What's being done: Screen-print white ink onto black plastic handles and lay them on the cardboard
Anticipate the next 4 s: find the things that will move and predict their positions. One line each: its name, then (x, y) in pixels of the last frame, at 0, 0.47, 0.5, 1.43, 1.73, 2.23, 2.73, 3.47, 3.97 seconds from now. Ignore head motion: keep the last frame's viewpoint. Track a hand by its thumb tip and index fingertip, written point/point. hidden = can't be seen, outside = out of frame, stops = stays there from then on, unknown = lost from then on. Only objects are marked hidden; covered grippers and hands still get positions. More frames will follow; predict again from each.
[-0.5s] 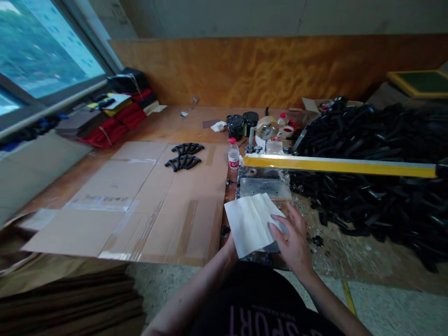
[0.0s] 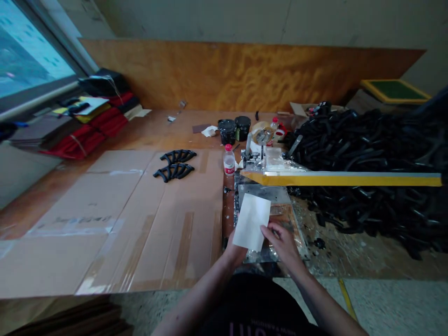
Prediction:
white tissue: (252, 222) (251, 223) (250, 222) (286, 240) (283, 233) (265, 227) (258, 227) (285, 239) (292, 236)
clear bottle with red cap: (229, 161) (229, 161) (229, 161) (230, 156) (216, 158) (241, 227) (235, 228) (228, 159) (231, 158)
left hand: (240, 216)/(254, 216) (246, 213)/(242, 200) (247, 214)/(240, 199) (235, 164)/(230, 159) (225, 166)/(217, 158) (227, 234)/(235, 218) (220, 234)/(231, 219) (236, 164)/(232, 159) unknown
right hand: (263, 226)/(265, 236) (258, 225)/(260, 230) (257, 223)/(258, 227) (292, 236)/(297, 231) (291, 231)/(288, 231) (269, 226)/(266, 219) (261, 228)/(257, 222) (289, 236)/(287, 230) (295, 235)/(293, 227)

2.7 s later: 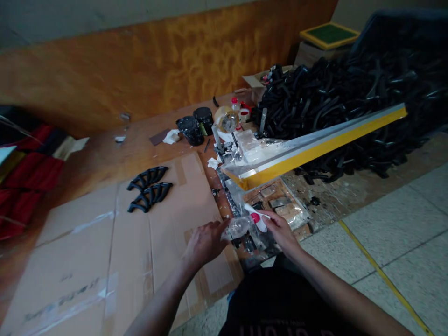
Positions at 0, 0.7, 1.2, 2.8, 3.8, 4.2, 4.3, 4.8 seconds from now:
white tissue: (259, 217) (287, 214) (292, 209) (273, 223) (273, 130) hidden hidden hidden
clear bottle with red cap: (238, 227) (202, 160) stops
black plastic handle: (261, 215) (261, 215) (261, 215) (259, 219) (295, 183) (307, 171) (311, 164) hidden
left hand: (225, 240)/(230, 220) (213, 162)/(207, 158) unknown
right hand: (262, 216)/(256, 211) (289, 211)/(285, 206) (294, 207)/(289, 200) (282, 218)/(270, 219) (275, 125)/(269, 123) (294, 131)/(289, 131) (311, 132)/(304, 127) (317, 139)/(312, 137)

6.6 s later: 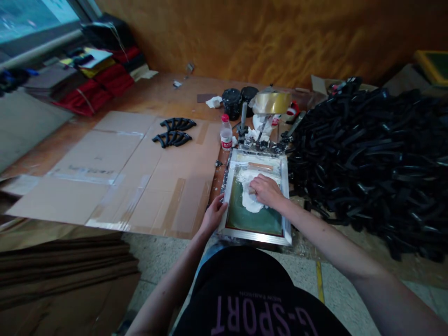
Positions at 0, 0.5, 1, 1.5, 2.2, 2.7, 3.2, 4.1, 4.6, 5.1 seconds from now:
yellow-edged screen printing frame: (256, 198) (258, 199) (265, 199) (293, 145) (293, 145) (293, 145) (293, 145) (293, 145) (260, 198) (257, 196)
black plastic handle: hidden hidden hidden (258, 197) (249, 201) (257, 202) (219, 189) (206, 197) (193, 205) (193, 205)
clear plastic squeegee: (255, 188) (253, 201) (260, 157) hidden hidden hidden hidden hidden (263, 171) (262, 207)
left hand: (226, 203)/(225, 195) (227, 203)/(225, 196) (220, 188)/(225, 186) (217, 148)/(225, 143) (258, 209)/(259, 211) (264, 211)/(263, 214) (223, 203)/(223, 200) (214, 136)/(229, 145) (229, 202)/(223, 192) (228, 204)/(224, 195)
right hand: (257, 191)/(254, 192) (263, 203)/(255, 205) (267, 156)/(270, 139) (263, 199)/(268, 198) (253, 220)/(257, 222) (259, 222)/(261, 222) (303, 209)/(297, 204) (257, 201)/(251, 198) (273, 175)/(278, 157) (271, 208)/(263, 210)

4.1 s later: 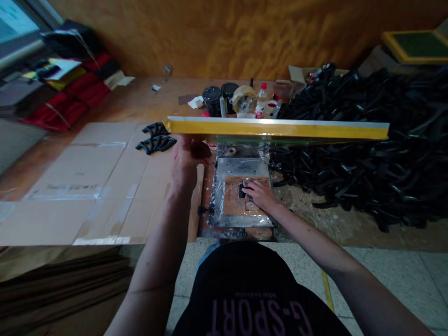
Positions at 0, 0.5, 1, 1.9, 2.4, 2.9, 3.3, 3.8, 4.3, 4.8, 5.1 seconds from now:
yellow-edged screen printing frame: (266, 133) (248, 190) (246, 189) (264, 159) (264, 132) (264, 132) (264, 132) (247, 192) (246, 189) (246, 191) (250, 189)
black plastic handle: (188, 200) (177, 207) stops
black plastic handle: (244, 190) hidden hidden (245, 190) (230, 202) (202, 207) (184, 210) (165, 213) stops
black plastic handle: hidden hidden hidden hidden hidden (288, 182) (244, 191) hidden hidden hidden hidden
clear plastic squeegee: hidden (243, 163) (246, 198) (244, 130) (244, 130) (244, 130) (244, 130) (244, 130) (241, 194) (243, 183) (248, 151)
left hand: (183, 132)/(203, 140) (217, 199)/(212, 190) (218, 201)/(214, 193) (192, 150)/(206, 148) (238, 200)/(244, 204) unknown
right hand: (246, 194)/(241, 192) (258, 166)/(260, 148) (260, 199)/(253, 202) (279, 153)/(279, 156) (244, 198)/(245, 200) (285, 186)/(286, 184) (251, 196)/(245, 192) (271, 164)/(270, 154) (257, 198)/(254, 201) (252, 188)/(249, 188) (262, 145)/(262, 131)

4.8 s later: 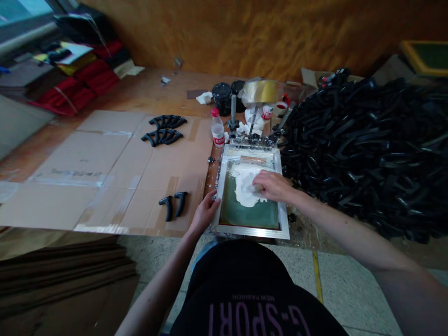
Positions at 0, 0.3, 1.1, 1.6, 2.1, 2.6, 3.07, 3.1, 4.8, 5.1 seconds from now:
yellow-edged screen printing frame: (251, 191) (257, 190) (282, 141) stops
white tissue: hidden hidden hidden hidden hidden hidden hidden hidden (285, 133) (286, 168)
black plastic handle: hidden hidden (251, 189) (242, 194) (242, 192) (243, 192) (244, 193) (243, 193) hidden (246, 191)
clear plastic squeegee: (254, 185) (260, 152) hidden hidden hidden hidden hidden hidden (264, 122) (264, 122)
left hand: (221, 200)/(218, 191) (211, 182)/(217, 180) (243, 196)/(248, 200) (247, 202)/(249, 203) (245, 205)/(245, 205) (243, 206)/(244, 210) (249, 204)/(248, 205) (249, 203)/(248, 204) unknown
right hand: (258, 189)/(254, 189) (272, 146)/(273, 132) (258, 192)/(261, 192) (244, 208)/(246, 206) (242, 212)/(245, 207) (240, 212)/(245, 209) (245, 212)/(246, 206) (246, 212)/(246, 205) (287, 131)/(289, 128) (290, 161)/(288, 160)

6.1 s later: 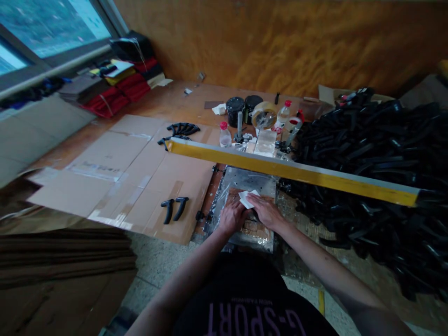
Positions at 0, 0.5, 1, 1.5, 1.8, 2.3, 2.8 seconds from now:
white tissue: (248, 198) (279, 206) (290, 195) (268, 191) (247, 194) (249, 199) (281, 212)
black plastic handle: (181, 206) (181, 206) (181, 206) (209, 194) (246, 203) (247, 211) (251, 202)
black plastic handle: (248, 212) (250, 202) (263, 204) (278, 208) (288, 210) (288, 210) hidden
left hand: (248, 211)/(247, 206) (249, 211)/(247, 204) (225, 198)/(225, 191) (208, 204)/(207, 199) (244, 212)/(247, 204) (244, 212)/(246, 210) (248, 213)/(251, 205)
right hand: (254, 206)/(244, 200) (283, 201)/(279, 200) (295, 194)/(295, 189) (270, 192)/(269, 191) (254, 199)/(245, 191) (256, 208)/(245, 201) (285, 210)/(280, 207)

